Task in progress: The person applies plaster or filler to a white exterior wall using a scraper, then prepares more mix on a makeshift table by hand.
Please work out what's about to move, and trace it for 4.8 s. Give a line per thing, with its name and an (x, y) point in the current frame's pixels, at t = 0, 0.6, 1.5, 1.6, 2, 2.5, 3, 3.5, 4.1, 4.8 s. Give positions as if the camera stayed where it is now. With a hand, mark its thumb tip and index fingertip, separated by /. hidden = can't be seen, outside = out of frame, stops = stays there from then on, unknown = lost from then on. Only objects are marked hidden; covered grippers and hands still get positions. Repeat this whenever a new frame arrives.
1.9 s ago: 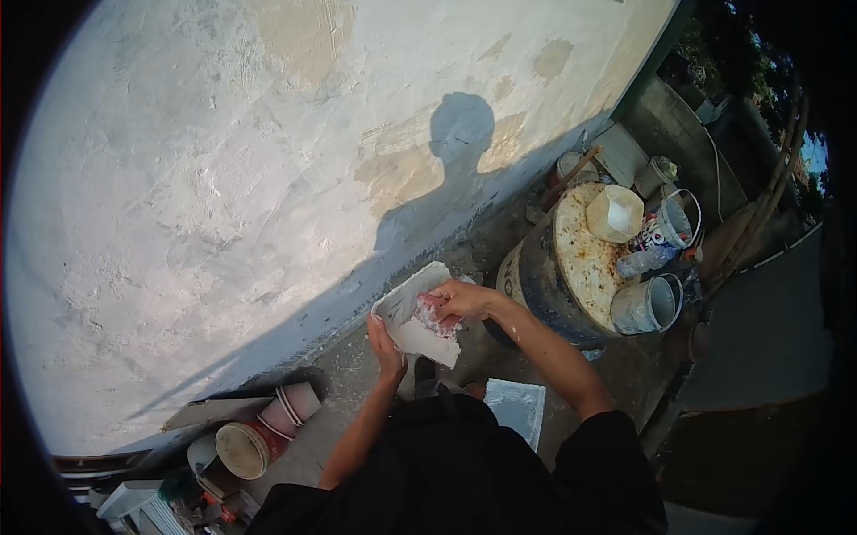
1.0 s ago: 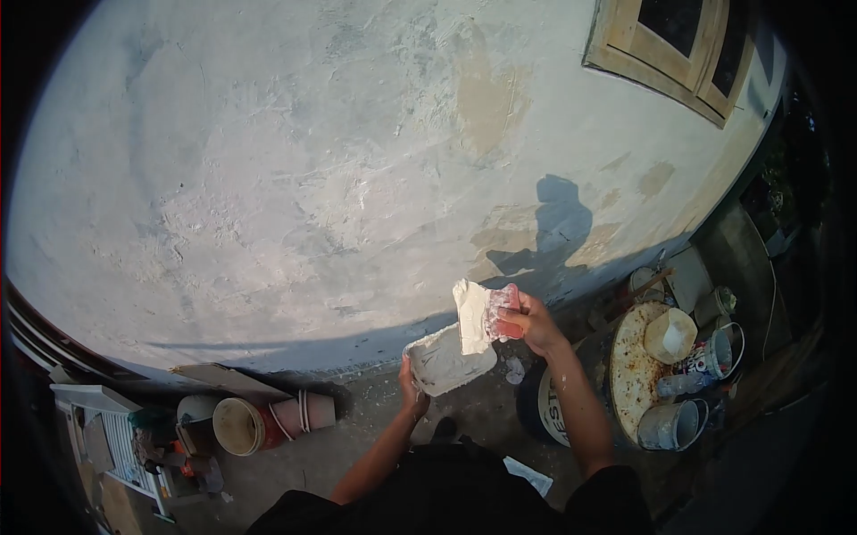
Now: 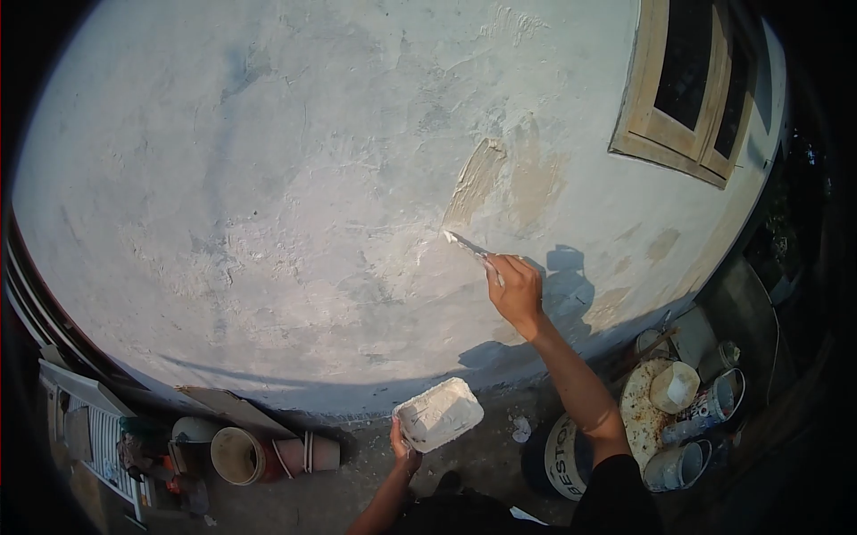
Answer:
white rectangular plaster tray: (439, 415) (442, 413) (444, 411) (445, 413) (443, 417) (437, 426) (436, 426) (448, 420) (438, 421) (427, 430)
red-handled plaster scraper: (474, 249) (553, 207) (518, 182) (536, 143) (520, 122) (477, 240) (546, 149) (588, 155) (488, 41) (420, 156)
right hand: (492, 268)/(491, 257) (564, 201)/(566, 192) (544, 202)/(535, 192) (568, 167)/(556, 152) (540, 152)/(526, 142) (487, 267)/(479, 255) (559, 148)/(556, 138) (600, 154)/(603, 142) (491, 67)/(480, 63) (423, 186)/(413, 181)

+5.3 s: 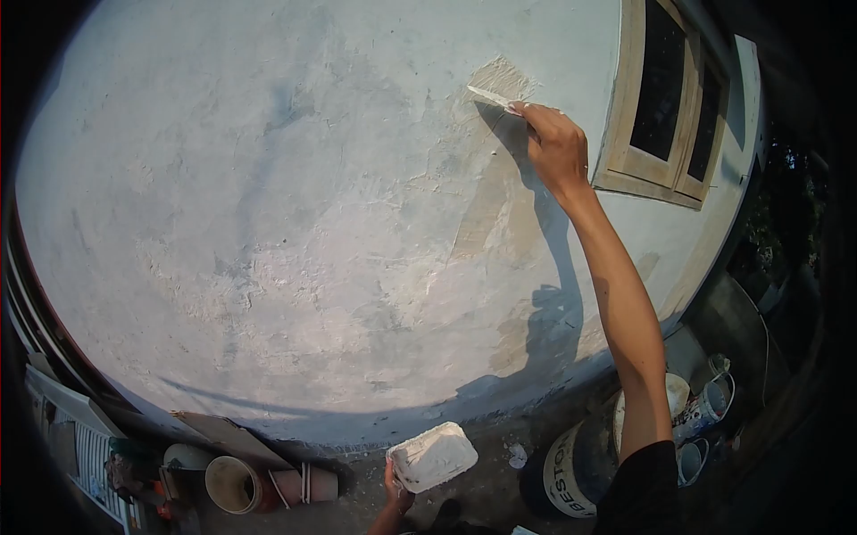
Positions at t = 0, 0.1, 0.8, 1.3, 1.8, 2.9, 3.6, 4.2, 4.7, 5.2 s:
white rectangular plaster tray: (433, 457) (436, 456) (442, 450) (443, 446) (442, 446) (445, 431) (470, 423) (463, 427) (444, 438) (421, 436)
red-handled plaster scraper: (505, 103) (515, 73) (504, 130) (454, 241) (488, 254) (499, 292) (512, 391) (475, 402) (457, 412) (461, 433)
left hand: (386, 460)/(406, 449) (388, 460)/(409, 449) (396, 452)/(415, 442) (398, 450)/(417, 440) (397, 450)/(417, 440) (403, 438)/(418, 428) (431, 431)/(433, 425) (420, 425)/(431, 419) (404, 434)/(419, 430) (384, 439)/(399, 433)
right hand: (538, 125)/(516, 108) (549, 100)/(525, 81) (522, 156)/(510, 139) (455, 271)/(450, 256) (499, 279)/(489, 268) (506, 299)/(511, 304) (528, 386)/(521, 379) (490, 401)/(480, 397) (460, 414)/(461, 407) (471, 434)/(477, 430)

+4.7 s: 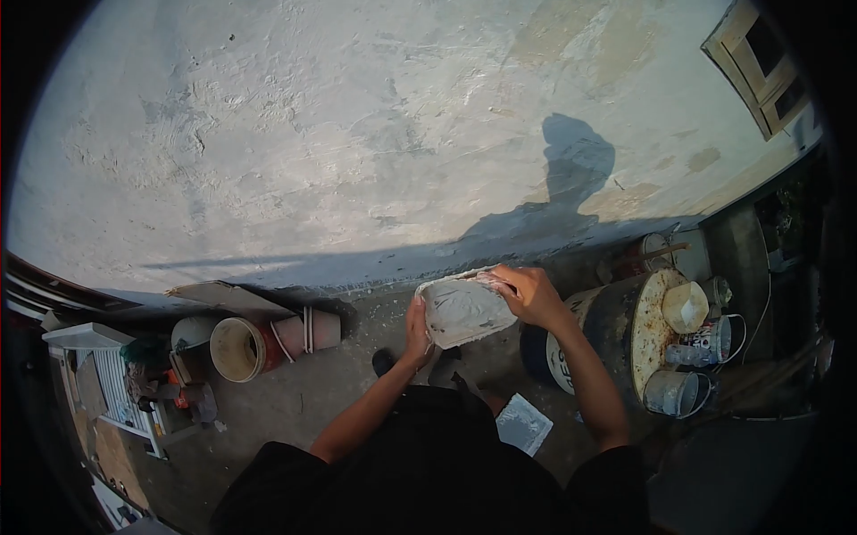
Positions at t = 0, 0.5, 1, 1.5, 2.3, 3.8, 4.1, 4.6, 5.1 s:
white rectangular plaster tray: (466, 306) (438, 302) (444, 305) (447, 301) (449, 302) (450, 314) (453, 313) (451, 317) (444, 306)
red-handled plaster scraper: (491, 281) (492, 309) (485, 309) (483, 306) (483, 306) (453, 309) (464, 295) (457, 293) (441, 307)
left hand: (417, 297)/(436, 292) (391, 305)/(411, 295) (398, 307)/(414, 293) (402, 300)/(419, 288) (406, 301)/(419, 285) (405, 296)/(426, 298) (401, 296)/(424, 294) (400, 299)/(421, 294) (395, 294)/(415, 287)
right hand: (496, 285)/(497, 274) (505, 313)/(513, 308) (497, 311)/(506, 302) (499, 307)/(501, 295) (498, 306)/(499, 295) (463, 316)/(452, 309) (468, 303)/(462, 296) (460, 299)/(445, 290) (451, 311)/(437, 305)

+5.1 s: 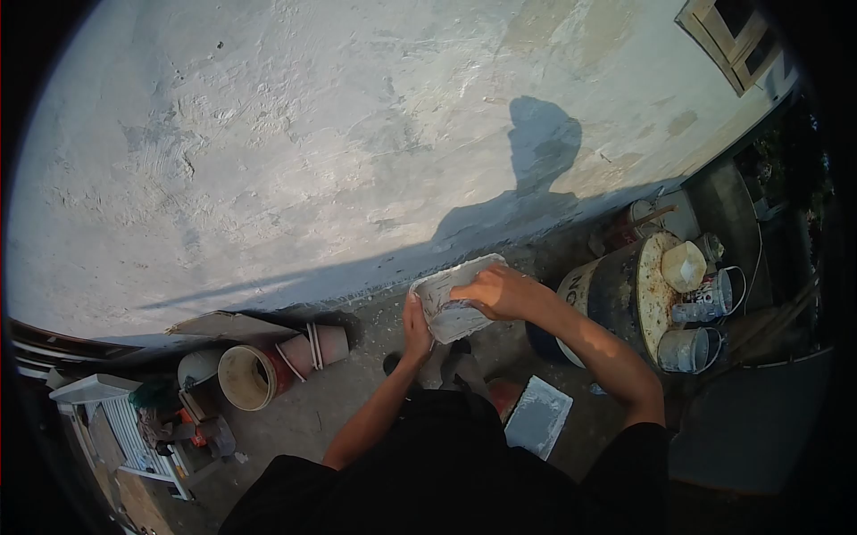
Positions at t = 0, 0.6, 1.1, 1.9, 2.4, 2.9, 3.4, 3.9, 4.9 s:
white rectangular plaster tray: (461, 300) (454, 287) (455, 288) (450, 287) (450, 286) (450, 286) (430, 284) (423, 286) (423, 290)
red-handled plaster scraper: (462, 301) (489, 282) (492, 296) (468, 316) (463, 311) (455, 298) (508, 188) (464, 80) (531, 13)
left hand: (411, 296)/(428, 285) (407, 296)/(418, 282) (412, 298)/(418, 278) (411, 299)/(417, 283) (411, 299)/(417, 280) (411, 299)/(417, 282) (383, 295)/(396, 285) (373, 298)/(389, 288) (375, 302)/(388, 293)
right hand: (473, 303)/(457, 300) (485, 272)/(472, 265) (500, 282)/(501, 283) (473, 305)/(468, 301) (470, 298)/(460, 293) (468, 284)/(460, 278) (527, 194)/(527, 186) (441, 120)/(445, 99) (508, 39)/(509, 35)

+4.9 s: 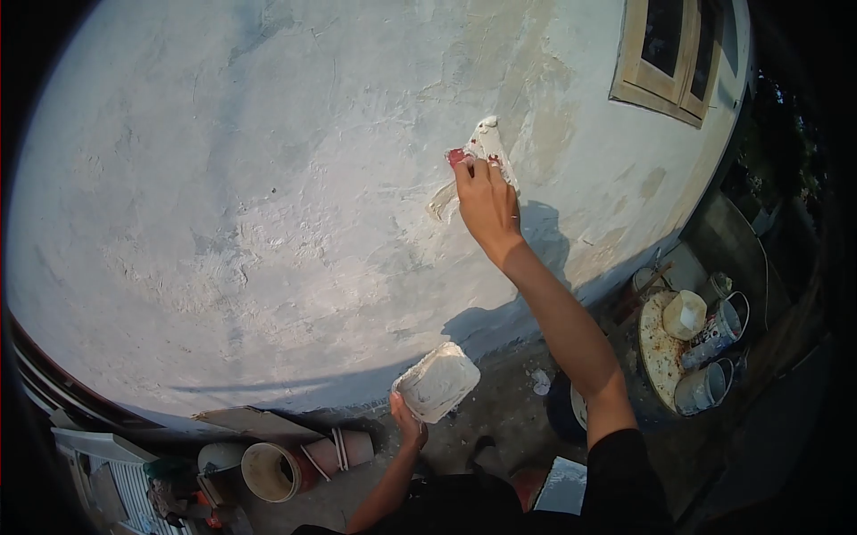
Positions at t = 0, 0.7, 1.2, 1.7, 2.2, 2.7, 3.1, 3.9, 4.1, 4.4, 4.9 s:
white rectangular plaster tray: (437, 383) (431, 381) (429, 379) (434, 378) (430, 383) (427, 388) (424, 386) (428, 383) (426, 382) (421, 384) (420, 387)
red-handled plaster scraper: (482, 154) (481, 166) (508, 87) (504, 97) (441, 210) (457, 199) (426, 238) (479, 210) (463, 219) (424, 231) (508, 215)
left hand: (396, 394)/(407, 387) (389, 393)/(402, 387) (386, 393)/(398, 385) (391, 389)/(403, 381) (383, 396)/(397, 383) (383, 399)/(396, 387) (378, 399)/(391, 387) (385, 395)/(397, 386) (382, 396)/(393, 385) (379, 399)/(384, 387) (376, 401)/(387, 390)
right hand: (469, 179)/(470, 176) (498, 167)/(504, 155) (524, 77)/(536, 70) (515, 132)/(504, 106) (459, 236)/(448, 221) (456, 230)/(456, 212) (428, 267)/(426, 250) (482, 231)/(486, 219) (468, 241)/(470, 226) (424, 262)/(424, 244) (511, 237)/(516, 224)

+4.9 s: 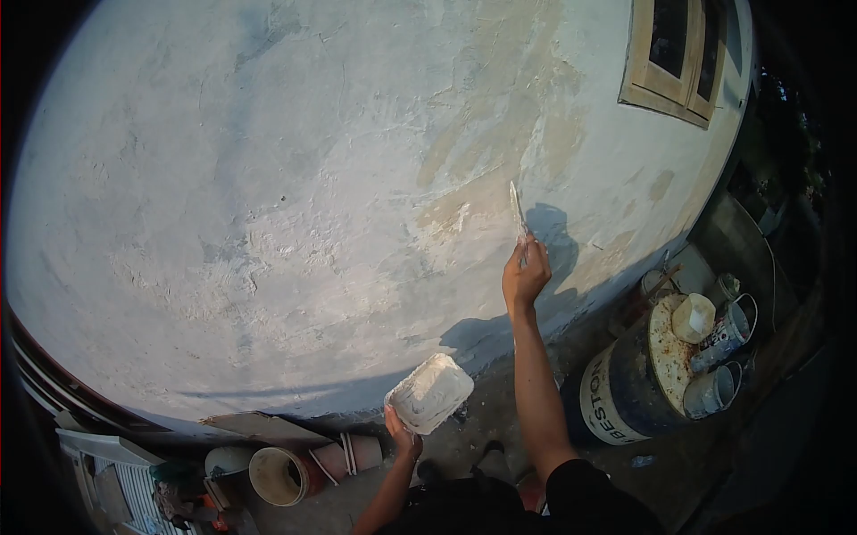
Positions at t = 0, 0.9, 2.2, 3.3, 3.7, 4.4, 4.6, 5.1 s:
white rectangular plaster tray: (430, 393) (436, 391) (474, 388) (480, 387) (479, 392) (492, 401) stops
red-handled plaster scraper: (520, 222) (499, 333) (516, 374) (517, 393) (521, 388) (491, 400) (500, 387) (499, 393)
left hand: (386, 408)/(397, 396) (393, 406)/(401, 393) (434, 395)/(445, 384) (438, 392)/(450, 379) (438, 394)/(449, 380) (449, 397)/(461, 382) stops
right hand: (522, 243)/(527, 230) (511, 333)/(511, 326) (526, 365)/(525, 354) (526, 387)/(528, 376) (532, 383)/(530, 369) (503, 403)/(490, 401) (511, 393)/(500, 388) (514, 395)/(503, 390)

